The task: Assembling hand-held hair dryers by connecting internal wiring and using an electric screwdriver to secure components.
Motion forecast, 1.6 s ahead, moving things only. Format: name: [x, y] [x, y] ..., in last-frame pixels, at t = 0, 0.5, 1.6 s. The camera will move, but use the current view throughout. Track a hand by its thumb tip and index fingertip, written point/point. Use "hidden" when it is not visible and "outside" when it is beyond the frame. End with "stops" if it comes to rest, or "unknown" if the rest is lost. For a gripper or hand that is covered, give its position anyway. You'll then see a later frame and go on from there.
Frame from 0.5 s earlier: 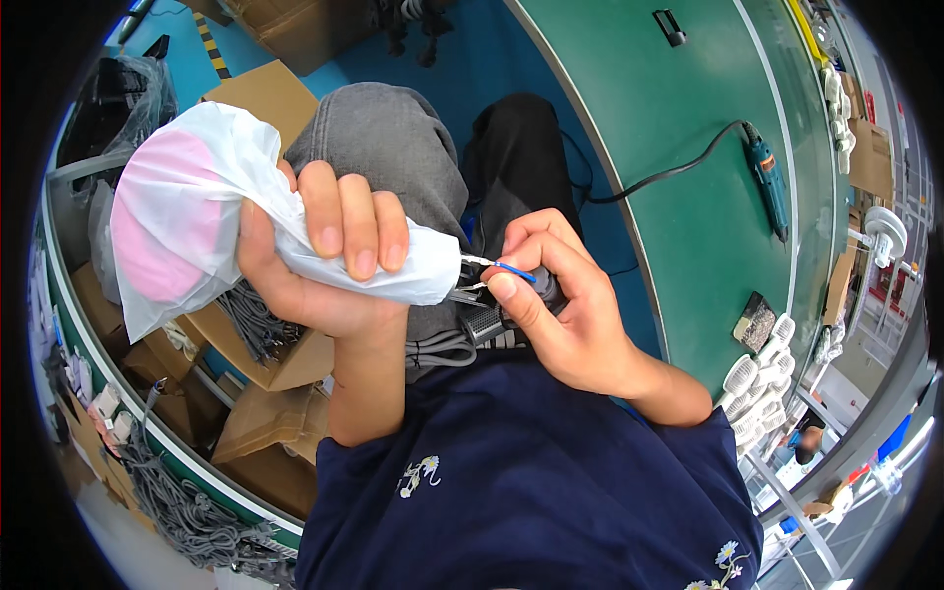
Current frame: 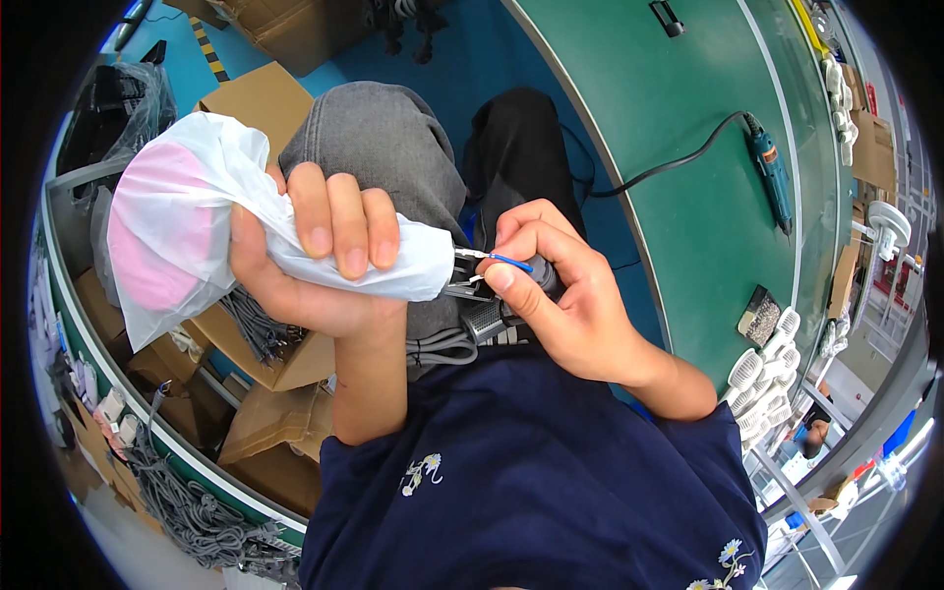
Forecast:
pink hair dryer in white plastic sleeve: [252, 221] [254, 232] [355, 98]
gray power cord with blue wire: [482, 320] [482, 319] [515, 339]
left hand: [229, 218]/[269, 182] [224, 224]/[265, 189] [340, 76]/[432, 115]
right hand: [488, 280]/[494, 269] [478, 287]/[487, 272] [567, 299]/[586, 227]

